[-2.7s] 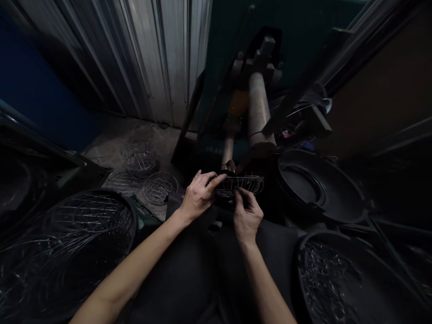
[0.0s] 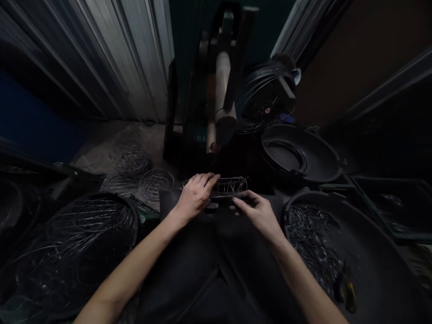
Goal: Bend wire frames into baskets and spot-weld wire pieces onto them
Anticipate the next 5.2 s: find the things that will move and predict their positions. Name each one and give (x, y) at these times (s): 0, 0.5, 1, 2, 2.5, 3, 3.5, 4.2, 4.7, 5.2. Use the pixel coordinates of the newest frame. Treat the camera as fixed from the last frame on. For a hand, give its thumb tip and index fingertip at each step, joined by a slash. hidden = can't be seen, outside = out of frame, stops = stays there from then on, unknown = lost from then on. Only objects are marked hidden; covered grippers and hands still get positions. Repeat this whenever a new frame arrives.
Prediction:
round wire basket: (219, 187) (216, 179) (213, 168) (215, 160) (217, 185) (218, 211) (227, 209) (227, 203) (220, 188) (214, 174)
small bent wire piece: (234, 192) (221, 177) (217, 166) (221, 160) hidden hidden hidden hidden hidden hidden
small bent wire piece: hidden hidden hidden hidden hidden hidden hidden (260, 234) (229, 182) (220, 170)
left hand: (206, 194)/(220, 176) (203, 188)/(211, 169) (201, 176)/(209, 158) (204, 167)/(209, 151) (215, 215)/(227, 198) (209, 222)/(211, 193) (204, 213)/(209, 187) (210, 204)/(220, 183) (208, 193)/(221, 178) (202, 184)/(211, 167)
right hand: (233, 198)/(235, 200) (221, 183)/(221, 183) (217, 173)/(218, 172) (222, 170)/(224, 166) unknown

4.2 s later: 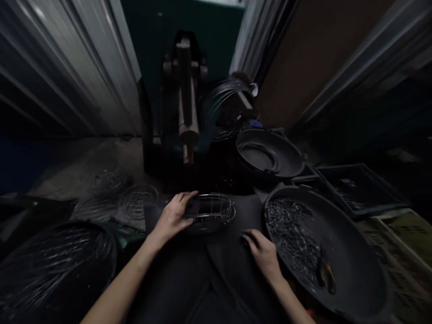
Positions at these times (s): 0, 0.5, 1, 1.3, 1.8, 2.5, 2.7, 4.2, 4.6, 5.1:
round wire basket: (208, 211) (198, 196) (192, 183) (193, 179) (194, 174) (190, 170) (192, 169) (203, 198) (204, 196) (197, 188)
small bent wire piece: (243, 236) (207, 189) (197, 179) (196, 175) (195, 171) (195, 168) (195, 169) hidden hidden hidden
small bent wire piece: hidden hidden hidden hidden hidden hidden hidden hidden (237, 210) (203, 182)
left hand: (191, 214)/(199, 192) (188, 203)/(198, 186) (181, 194)/(188, 177) (177, 189)/(188, 173) (184, 184)/(186, 167) (180, 178)/(186, 164) (182, 178)/(185, 163) (188, 208)/(183, 179) (192, 205)/(198, 184) (188, 198)/(194, 180)
right hand: (245, 235)/(243, 235) (205, 191)/(209, 196) (196, 182)/(199, 187) (195, 180)/(197, 182) (195, 175)/(197, 179) (194, 171)/(195, 174) (195, 175)/(198, 172) (287, 227)/(288, 225) (237, 215)/(237, 216) (201, 187)/(203, 188)

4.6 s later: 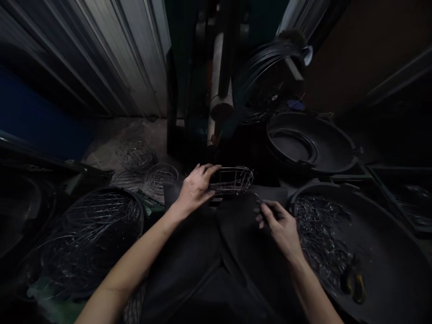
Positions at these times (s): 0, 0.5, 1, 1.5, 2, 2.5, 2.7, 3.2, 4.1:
round wire basket: (225, 181) (218, 172) (212, 161) (211, 154) (211, 152) (228, 191) (229, 193) (228, 196) (223, 189)
small bent wire piece: (259, 199) (225, 167) (218, 157) (217, 152) (218, 152) hidden hidden hidden hidden
left hand: (212, 188)/(220, 168) (208, 181)/(216, 164) (206, 172)/(207, 153) (205, 163)/(206, 146) (204, 163)/(205, 145) (218, 197)/(224, 172) (218, 197)/(226, 174) (208, 205)/(208, 180) (225, 218)/(236, 219)
right hand: (259, 204)/(257, 205) (223, 171)/(224, 173) (217, 162)/(218, 164) (216, 156)/(216, 157) (219, 160)/(223, 155) (312, 237)/(319, 239) (304, 245)/(311, 244) (302, 253)/(303, 249) (257, 219)/(256, 219)

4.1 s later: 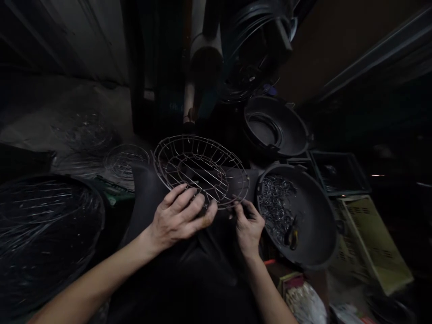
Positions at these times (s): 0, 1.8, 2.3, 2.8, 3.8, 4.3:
round wire basket: (201, 172) (192, 170) (207, 190) (203, 194) (191, 149) (189, 141)
left hand: (204, 205)/(216, 205) (222, 217)/(239, 209) (200, 204)/(201, 171) (188, 205)/(191, 177) (180, 164)/(183, 138) (177, 154)/(180, 128)
right hand: (235, 200)/(232, 200) (236, 195)/(228, 195) (262, 217)/(262, 220) (281, 217)/(286, 226) (198, 154)/(198, 155) (194, 146)/(194, 146)

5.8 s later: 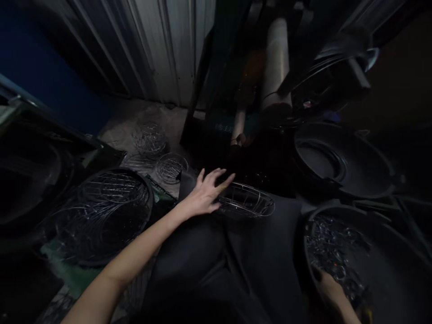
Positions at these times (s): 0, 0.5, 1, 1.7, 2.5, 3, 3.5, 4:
round wire basket: (243, 199) (240, 194) (245, 188) (240, 174) (238, 156) (239, 151) (229, 181) (194, 207)
small bent wire piece: hidden hidden (261, 201) (249, 177) (246, 156) (245, 153) hidden hidden
left hand: (223, 201)/(235, 175) (225, 199)/(231, 178) (235, 194)/(247, 177) (232, 181)/(239, 162) (232, 165)/(237, 144) (233, 159)/(237, 142) (206, 198)/(221, 200) (156, 232)/(159, 241)

